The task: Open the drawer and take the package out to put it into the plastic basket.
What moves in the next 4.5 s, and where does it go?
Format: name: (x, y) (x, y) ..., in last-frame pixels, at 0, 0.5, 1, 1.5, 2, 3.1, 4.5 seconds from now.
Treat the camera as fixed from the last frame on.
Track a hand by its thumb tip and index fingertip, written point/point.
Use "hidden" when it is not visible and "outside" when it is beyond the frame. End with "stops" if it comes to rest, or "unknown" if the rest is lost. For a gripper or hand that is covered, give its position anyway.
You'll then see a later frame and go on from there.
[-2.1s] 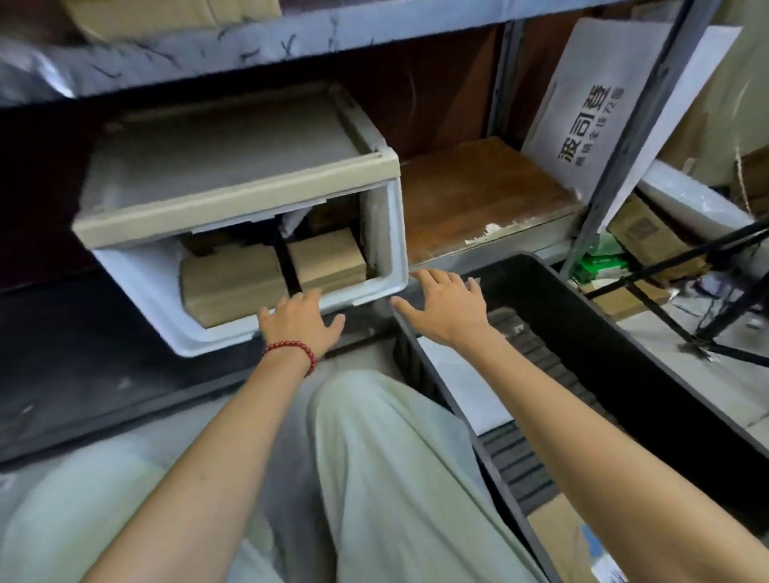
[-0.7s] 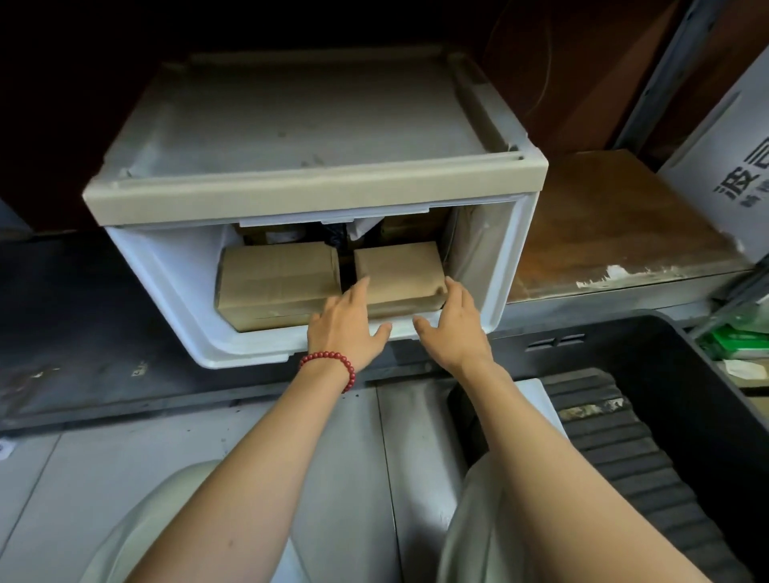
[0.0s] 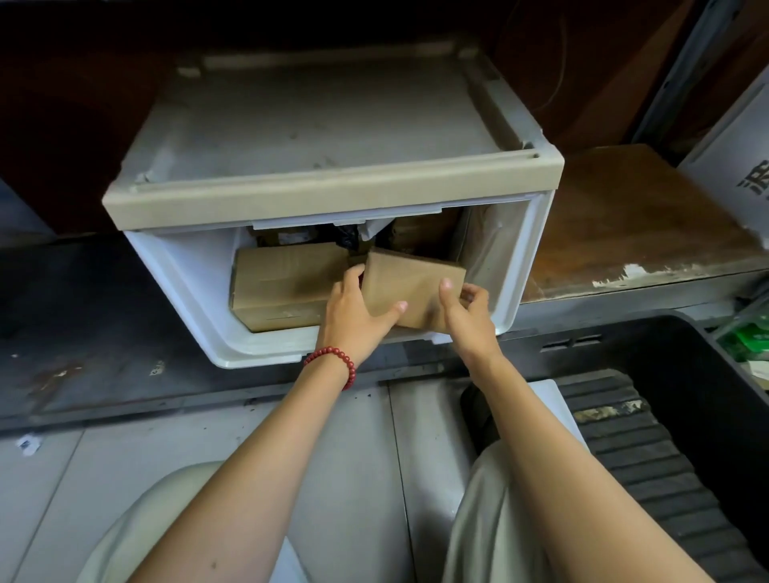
small cardboard box with large white label: (412, 290) (396, 311) (350, 311) (404, 302) (555, 337) outside outside
left hand: (404, 301)/(363, 261) (378, 328)/(350, 277) (331, 296)/(273, 267) (365, 317)/(324, 274) (537, 355)/(474, 285) outside (370, 348)/(344, 296)
right hand: (445, 278)/(455, 285) (461, 294)/(446, 309) (491, 284)/(424, 298) (454, 298)/(446, 313) (603, 344)/(567, 352) outside (471, 345)/(487, 289)

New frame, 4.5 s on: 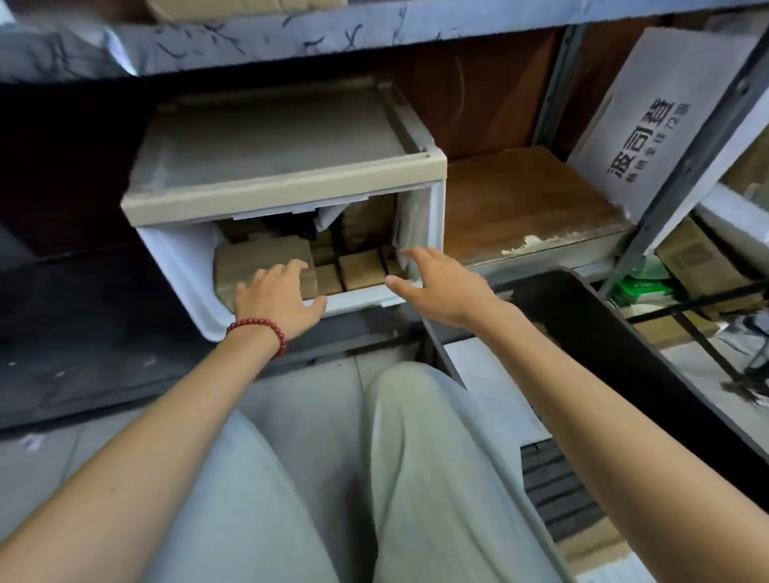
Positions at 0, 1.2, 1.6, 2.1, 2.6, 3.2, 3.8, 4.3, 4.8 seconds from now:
plain brown cardboard box: (262, 267) (267, 265) (295, 253) (302, 277) (288, 298) (340, 289) (526, 311) (592, 445) (554, 489)
left hand: (325, 293)/(304, 261) (267, 291)/(216, 276) (284, 274)/(248, 255) (290, 300)/(260, 259) (254, 297)/(220, 281) (311, 294)/(278, 270) (498, 289)/(468, 256) (531, 378)/(523, 344) (523, 374)/(513, 344)
right hand: (386, 274)/(399, 244) (302, 284)/(326, 259) (328, 277)/(348, 268) (345, 296)/(348, 301) (365, 260)/(347, 273) (385, 259)/(394, 267) (563, 292)/(560, 298) (613, 412)/(615, 404) (573, 467)/(582, 458)

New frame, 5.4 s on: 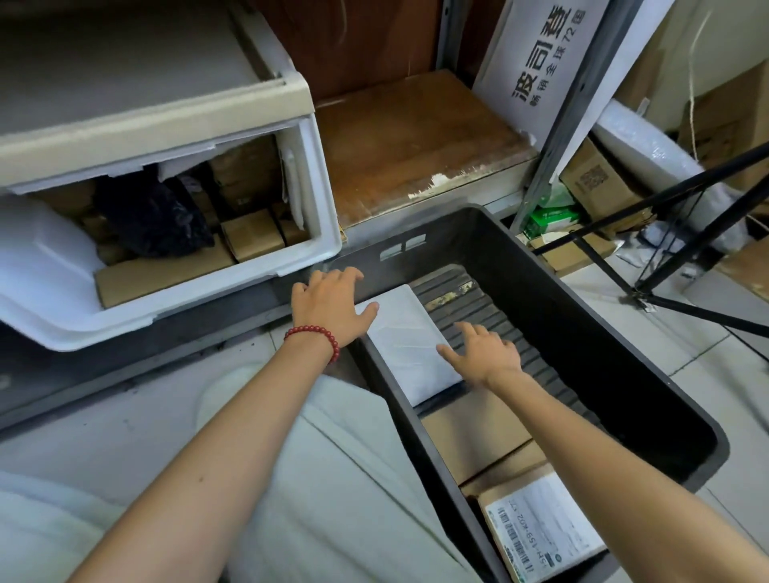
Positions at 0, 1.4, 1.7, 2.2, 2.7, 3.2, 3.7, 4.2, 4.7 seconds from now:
black plastic mailer package: (154, 214) (154, 214) (154, 214) (159, 217) (134, 235) (154, 279) (148, 307) (157, 313) (148, 293)
left hand: (377, 297)/(360, 270) (136, 270)/(109, 242) (139, 264)/(111, 234) (133, 257)/(103, 229) (134, 254)/(84, 237) (154, 300)/(114, 248) (130, 319)/(94, 276) (157, 341)/(141, 289) (160, 330)/(93, 272)
right hand: (436, 341)/(457, 319) (185, 260)/(210, 229) (169, 256)/(202, 214) (180, 235)/(204, 222) (182, 239)/(181, 228) (207, 258)/(192, 245) (208, 252)/(207, 302) (186, 294)/(185, 297) (200, 316)/(205, 246)

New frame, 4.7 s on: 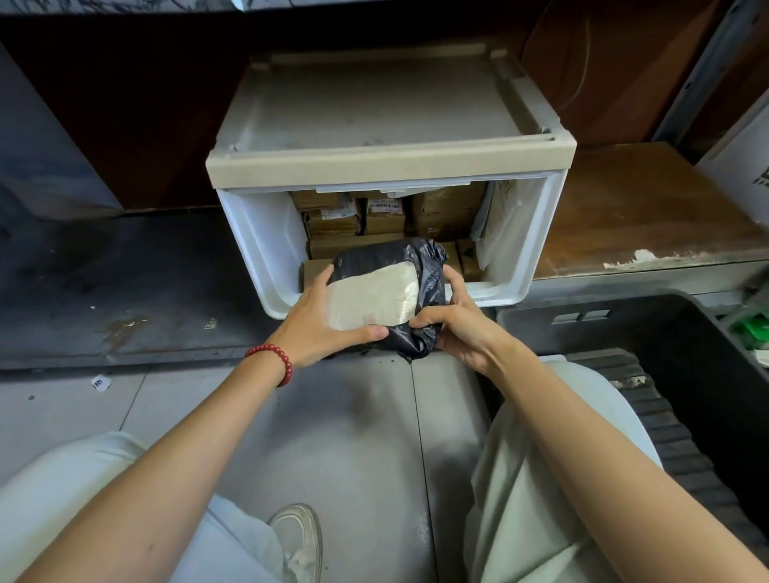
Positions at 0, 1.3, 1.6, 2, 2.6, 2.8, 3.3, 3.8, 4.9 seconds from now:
black plastic mailer package: (384, 297) (740, 393) outside outside outside outside outside hidden hidden
left hand: (386, 333)/(335, 264) (667, 387)/(661, 317) (731, 435)/(715, 358) outside (741, 490)/(739, 434) (716, 458)/(710, 409) (507, 313)/(480, 288) (325, 287)/(302, 258) (352, 276)/(336, 251)
right hand: (409, 329)/(424, 267) (701, 391)/(729, 382) (762, 435)/outside outside outside outside (579, 333)/(597, 302) (422, 284)/(435, 257) (387, 280)/(410, 268)

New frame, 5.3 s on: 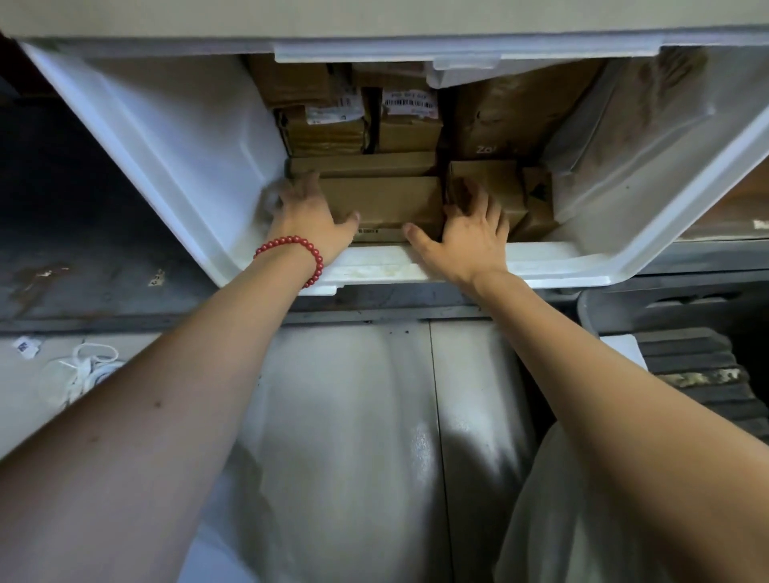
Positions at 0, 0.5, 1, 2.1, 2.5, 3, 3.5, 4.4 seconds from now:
long cardboard box with label and red tape: (373, 208) (365, 210) (372, 191) (423, 277) (466, 293) (484, 320) outside outside
left hand: (356, 212)/(312, 169) (340, 212)/(285, 184) (334, 205)/(267, 154) (332, 258)/(232, 200) (337, 246)/(294, 215) (344, 233)/(308, 243) (639, 345)/(548, 223) outside
right hand: (410, 222)/(444, 212) (415, 220)/(438, 230) (447, 211)/(464, 201) (618, 230)/(583, 246) (672, 209)/(604, 220) (642, 220)/(584, 260) outside outside

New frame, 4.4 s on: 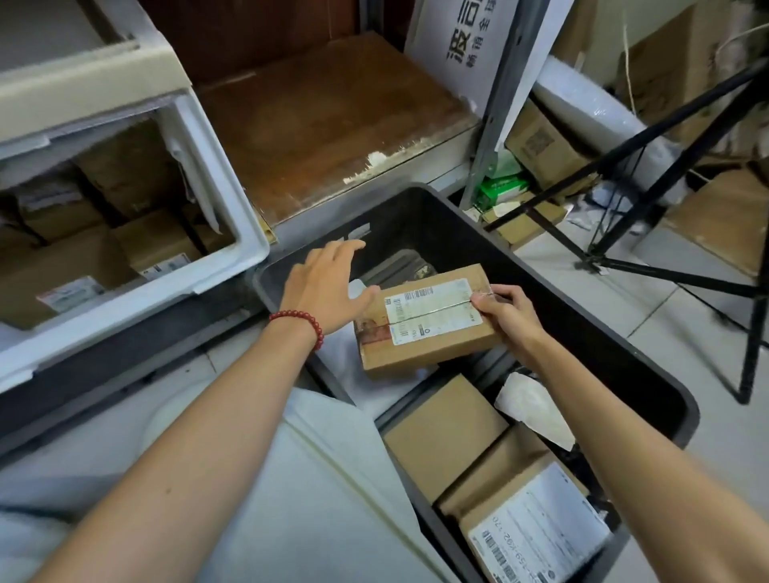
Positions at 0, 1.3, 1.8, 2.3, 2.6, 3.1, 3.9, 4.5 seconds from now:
long cardboard box with label and red tape: (425, 320) (385, 379) stops
small cardboard box with wraparound label: (156, 245) (156, 245) (156, 245) (156, 245) (138, 248) (49, 239) (11, 304) outside
left hand: (377, 282)/(362, 238) (72, 317)/(33, 272) outside outside outside outside outside outside
right hand: (471, 298)/(485, 289) (201, 270)/(216, 240) (105, 294)/(147, 245) (106, 279)/(143, 232) (115, 270)/(144, 227) (28, 248)/(64, 193) (108, 298)/(96, 295) (101, 253)/(97, 269)

